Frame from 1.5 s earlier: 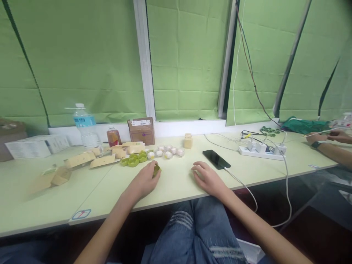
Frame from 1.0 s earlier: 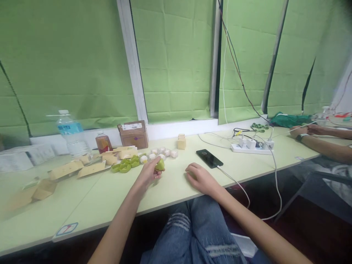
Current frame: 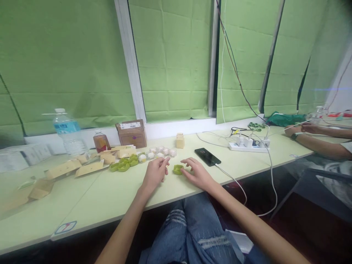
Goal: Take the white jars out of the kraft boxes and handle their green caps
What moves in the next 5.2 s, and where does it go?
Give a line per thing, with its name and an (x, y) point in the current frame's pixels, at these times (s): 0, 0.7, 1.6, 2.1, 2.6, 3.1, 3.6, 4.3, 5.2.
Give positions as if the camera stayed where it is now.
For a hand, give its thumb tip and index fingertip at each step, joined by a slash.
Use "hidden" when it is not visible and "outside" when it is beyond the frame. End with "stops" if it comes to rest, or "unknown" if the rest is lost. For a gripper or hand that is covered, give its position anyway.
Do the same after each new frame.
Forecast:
green plastic cap: (178, 169) (181, 176) (181, 179) (181, 179) (181, 178) (181, 178) (180, 176) (181, 175) (180, 173)
left hand: (170, 158)/(169, 166) (181, 175)/(186, 177) (179, 179)/(181, 184) (177, 178)/(179, 185) (176, 178)/(181, 183) (177, 178)/(180, 184) (179, 171)/(181, 174) (185, 171)/(184, 175) (184, 173)/(183, 172)
right hand: (181, 171)/(179, 164) (180, 184)/(177, 162) (179, 187)/(174, 164) (179, 187)/(174, 164) (180, 184)/(176, 162) (180, 185)/(175, 163) (179, 183)/(176, 163) stops

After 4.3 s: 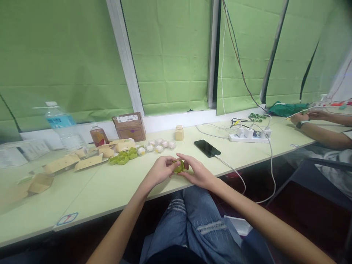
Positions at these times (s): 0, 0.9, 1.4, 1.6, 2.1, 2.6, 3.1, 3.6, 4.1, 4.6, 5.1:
green plastic cap: (179, 166) (179, 165) (177, 159) (178, 160) (181, 160) (180, 160) (180, 160) (186, 150) (186, 150) (186, 150) (181, 157)
clear plastic cover with yellow sticker: (159, 150) (159, 150) (159, 150) (159, 150) (159, 150) (159, 150) (159, 150) (159, 151) (157, 145) (159, 154) (158, 165)
left hand: (184, 162)/(182, 167) (183, 165)/(182, 164) (181, 160)/(180, 159) (183, 161)/(180, 160) (185, 161)/(182, 159) (185, 161)/(181, 160) (185, 155)/(182, 159) (165, 148)/(162, 146) (155, 140)/(157, 140) (160, 143)/(157, 151) (162, 149)/(157, 154)
right hand: (179, 173)/(176, 155) (179, 173)/(176, 155) (187, 158)/(182, 154) (184, 160)/(181, 161) (187, 162)/(183, 162) (185, 162)/(181, 162) (182, 162)/(181, 164) (188, 155)/(190, 156) (188, 154)/(190, 156) (188, 154)/(190, 156) (186, 158)/(184, 150)

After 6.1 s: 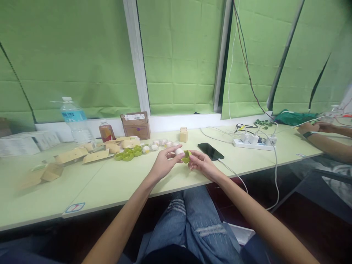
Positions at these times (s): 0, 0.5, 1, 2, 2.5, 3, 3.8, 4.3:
small round white jar: (179, 152) (182, 154) (184, 153) (185, 157) (185, 159) (186, 161) (185, 157) (186, 163)
left hand: (186, 154)/(183, 146) (188, 157)/(181, 151) (187, 158)/(185, 149) (188, 161)/(189, 152) (188, 161)/(191, 155) (190, 164)/(193, 162) (189, 160)/(189, 152) (191, 165)/(192, 159)
right hand: (190, 156)/(185, 153) (191, 158)/(184, 154) (191, 160)/(187, 151) (189, 157)/(185, 153) (190, 158)/(184, 155) (190, 159)/(184, 157) (186, 165)/(184, 150) (191, 158)/(185, 153)

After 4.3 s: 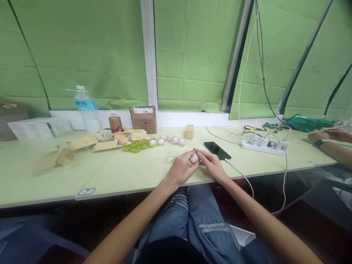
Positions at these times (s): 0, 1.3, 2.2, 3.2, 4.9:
green plastic cap: hidden (200, 152) (199, 151) (189, 162) (190, 163)
small round white jar: (194, 158) (195, 152) (194, 151) (188, 159) (190, 160)
clear plastic cover with yellow sticker: (172, 157) hidden (175, 157) (187, 159) (190, 160)
kraft box with green label: (106, 146) (106, 146) (106, 146) (106, 146) (118, 142)
left hand: (198, 161)/(199, 156) (196, 149)/(198, 157) (177, 163)/(176, 150) (192, 172)/(190, 154) (120, 149)/(113, 135)
right hand: (199, 154)/(193, 149) (196, 157)/(194, 150) (198, 154)/(197, 145) (191, 164)/(186, 159) (192, 163)/(189, 158)

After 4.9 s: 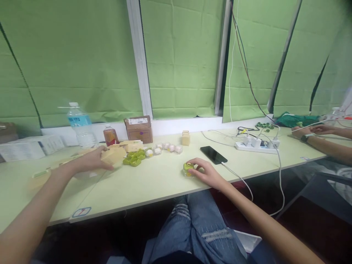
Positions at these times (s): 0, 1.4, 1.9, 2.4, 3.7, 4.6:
green plastic cap: (188, 171) hidden hidden hidden (189, 169) (193, 163)
kraft box with green label: (114, 156) (206, 166) (196, 164) (197, 165) (202, 164) (179, 164)
left hand: (116, 163)/(109, 149) (199, 164)/(200, 149) (193, 157)/(191, 150) (187, 150)/(188, 145) (198, 181)/(198, 143) (185, 162)/(174, 164)
right hand: (190, 170)/(187, 166) (208, 143)/(186, 150) (194, 157)/(194, 136) (195, 157)/(194, 146) (200, 146)/(195, 150) (188, 166)/(189, 159)

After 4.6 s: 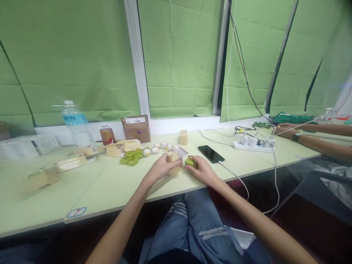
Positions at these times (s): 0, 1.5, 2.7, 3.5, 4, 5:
green plastic cap: (190, 162) (193, 153) hidden hidden hidden hidden
kraft box with green label: (175, 163) (182, 166) (182, 169) (183, 166) (183, 144) (180, 141)
left hand: (182, 161)/(171, 163) (181, 154)/(182, 163) (176, 154)/(185, 157) (180, 156)/(183, 158) (150, 144)/(149, 143) (113, 158)/(118, 146)
right hand: (186, 165)/(186, 159) (189, 158)/(189, 147) (185, 164)/(182, 161) (184, 171)/(181, 164) (186, 145)/(185, 143) (188, 147)/(184, 145)

